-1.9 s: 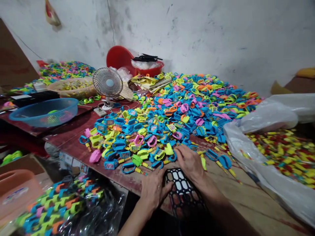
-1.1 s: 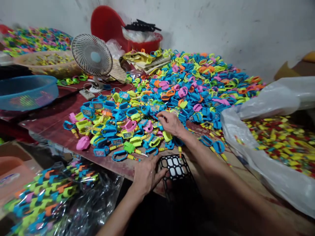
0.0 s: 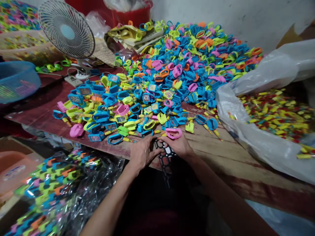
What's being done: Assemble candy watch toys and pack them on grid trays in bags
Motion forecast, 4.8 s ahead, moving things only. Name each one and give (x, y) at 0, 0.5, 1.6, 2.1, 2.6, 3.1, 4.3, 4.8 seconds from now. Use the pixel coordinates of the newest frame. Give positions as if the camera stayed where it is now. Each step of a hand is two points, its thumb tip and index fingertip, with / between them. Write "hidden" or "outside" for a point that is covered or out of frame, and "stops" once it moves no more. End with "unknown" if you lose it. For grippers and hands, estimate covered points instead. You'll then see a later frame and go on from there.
black plastic grid tray: (167, 159) (163, 155) (167, 160) (174, 163) (170, 165) (167, 161) (169, 162) (172, 167)
pink candy watch toy: (173, 133) (168, 132) (159, 132) (156, 132) (155, 135) stops
blue candy watch toy: (181, 121) (181, 121) (181, 121) (181, 121) (177, 134) (172, 138) (163, 135) (164, 136)
left hand: (161, 149)/(157, 136) (161, 149)/(155, 137) (159, 148)/(155, 140) (162, 140)/(159, 134) (160, 140)/(162, 136) (158, 140)/(161, 138) (159, 140)/(160, 143) (163, 143)/(158, 136)
right hand: (161, 137)/(161, 139) (158, 136)/(159, 138) (157, 136)/(156, 139) (178, 130)/(177, 131) (170, 135)/(169, 137) (165, 139)/(166, 143) (164, 139)/(162, 139) (164, 139)/(161, 139)

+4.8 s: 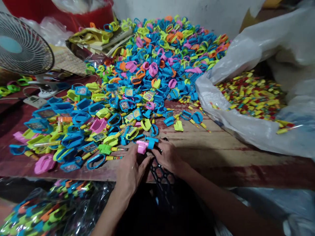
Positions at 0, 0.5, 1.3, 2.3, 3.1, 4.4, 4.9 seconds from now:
black plastic grid tray: (164, 178) (170, 180) (170, 179) (169, 184) (171, 171) (172, 182) (172, 182)
yellow candy watch toy: (179, 125) (179, 125) hidden (161, 142) stops
blue candy watch toy: hidden hidden hidden hidden hidden (174, 106) (179, 132)
left hand: (149, 153)/(143, 146) (157, 145)/(150, 137) (158, 147)/(154, 138) (162, 150)/(155, 139) stops
right hand: (152, 147)/(148, 148) (168, 142)/(161, 141) unknown

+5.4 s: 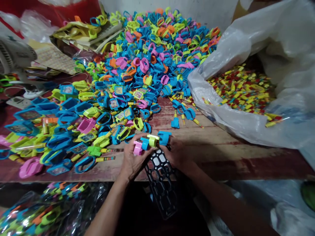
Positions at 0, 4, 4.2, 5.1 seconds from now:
black plastic grid tray: (162, 182) (169, 179) (167, 181) (168, 178)
orange candy watch toy: hidden (183, 123) (176, 129) (178, 126)
left hand: (155, 147)/(149, 137) (159, 149)/(159, 128) (162, 143)/(164, 126) (162, 142)/(164, 131)
right hand: (162, 143)/(159, 142) (169, 135)/(173, 141) (168, 136)/(171, 141) (171, 139)/(171, 140)

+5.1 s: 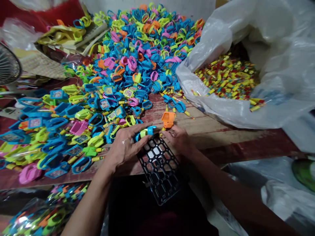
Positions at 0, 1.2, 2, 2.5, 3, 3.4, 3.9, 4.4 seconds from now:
orange candy watch toy: (168, 119) (159, 128) (161, 128) (160, 125) (161, 126) (159, 126) (162, 128) (163, 129)
blue candy watch toy: (167, 99) (167, 99) (167, 99) (167, 99) (167, 99) (167, 99) (167, 99) (177, 115)
left hand: (151, 135)/(153, 125) (151, 134)/(152, 120) (151, 133)/(154, 121) (153, 135)/(156, 119) (152, 136)/(157, 121) (153, 135)/(157, 121) (152, 139)/(155, 116) (143, 147)/(142, 131)
right hand: (163, 132)/(163, 133) (161, 135)/(157, 135) (160, 133)/(161, 138) (159, 135)/(156, 130) (161, 136)/(149, 131) (160, 138)/(150, 128) (175, 112)/(175, 110) (173, 133)/(173, 133)

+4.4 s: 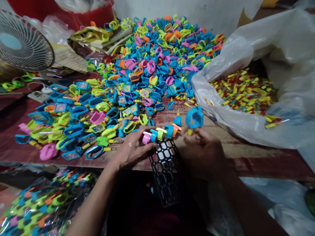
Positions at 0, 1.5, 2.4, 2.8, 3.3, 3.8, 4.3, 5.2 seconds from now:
black plastic grid tray: (166, 170) (177, 153) (169, 154) (170, 155) (172, 163) (175, 164) (177, 164) (174, 165)
pink candy watch toy: (147, 138) (154, 139) (155, 138) stops
blue candy watch toy: (154, 136) (160, 135) stops
yellow candy watch toy: (161, 133) (166, 131) stops
blue candy watch toy: (169, 131) (173, 127) (173, 127) (173, 127) (175, 131) (175, 131) (176, 128) (174, 128)
orange candy watch toy: (176, 130) (179, 125) (179, 124) (180, 124) (181, 128) (181, 128) (182, 125) (181, 125)
blue candy watch toy: (194, 118) (162, 148) (161, 145) (160, 145) (159, 152) (160, 146) (161, 143) (161, 143)
blue candy watch toy: hidden hidden (131, 128) (137, 129) (147, 141) (188, 165) (181, 147) (175, 147)
left hand: (156, 144)/(156, 129) (161, 159)/(151, 130) (143, 139)/(144, 128) (142, 135)/(143, 130) (147, 146)/(151, 126) (173, 179)/(191, 152) (166, 148)/(166, 128) (166, 148)/(163, 128)
right hand: (186, 135)/(184, 136) (159, 153)/(158, 154) (167, 151)/(163, 150) (172, 152)/(169, 152) (183, 168)/(176, 154) (197, 167)/(192, 160) (173, 152)/(169, 148) (167, 147)/(166, 150)

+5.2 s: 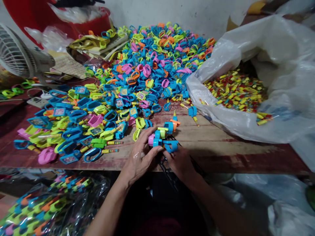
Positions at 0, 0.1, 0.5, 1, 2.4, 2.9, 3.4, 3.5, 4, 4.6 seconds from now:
black plastic grid tray: (170, 164) (170, 164) (177, 159) hidden (170, 159) (170, 159) (176, 159) (178, 158) (171, 161) (172, 161)
pink candy watch toy: (152, 140) (151, 139) (153, 139) hidden (148, 133) (148, 133) (151, 130) hidden hidden hidden
blue candy watch toy: (157, 134) (157, 134) (157, 135) hidden (154, 129) (154, 129) (157, 127) hidden hidden hidden
yellow candy watch toy: (163, 132) (162, 131) (163, 132) (163, 130) (162, 126) stops
blue candy watch toy: (171, 146) (168, 143) (166, 142) (159, 136) (160, 136) (160, 136) (162, 135) stops
blue candy watch toy: (70, 157) (70, 157) (70, 157) (70, 157) (60, 163) (119, 160) (144, 133) (149, 133) (152, 131) (152, 131)
blue candy watch toy: (93, 155) (93, 155) (93, 155) (93, 155) (102, 157) (203, 132) (198, 128) (193, 128) (181, 132) (185, 138)
green candy watch toy: (98, 143) (98, 143) (98, 143) (98, 143) (96, 148) (203, 121) (197, 126) stops
left hand: (161, 147)/(158, 127) (161, 147)/(157, 127) (169, 143)/(159, 122) (170, 141)/(161, 122) (61, 161)/(58, 156) (116, 155)/(116, 149) (158, 134)/(155, 117) (164, 136)/(160, 113) (165, 135)/(166, 121) (166, 136)/(166, 121)

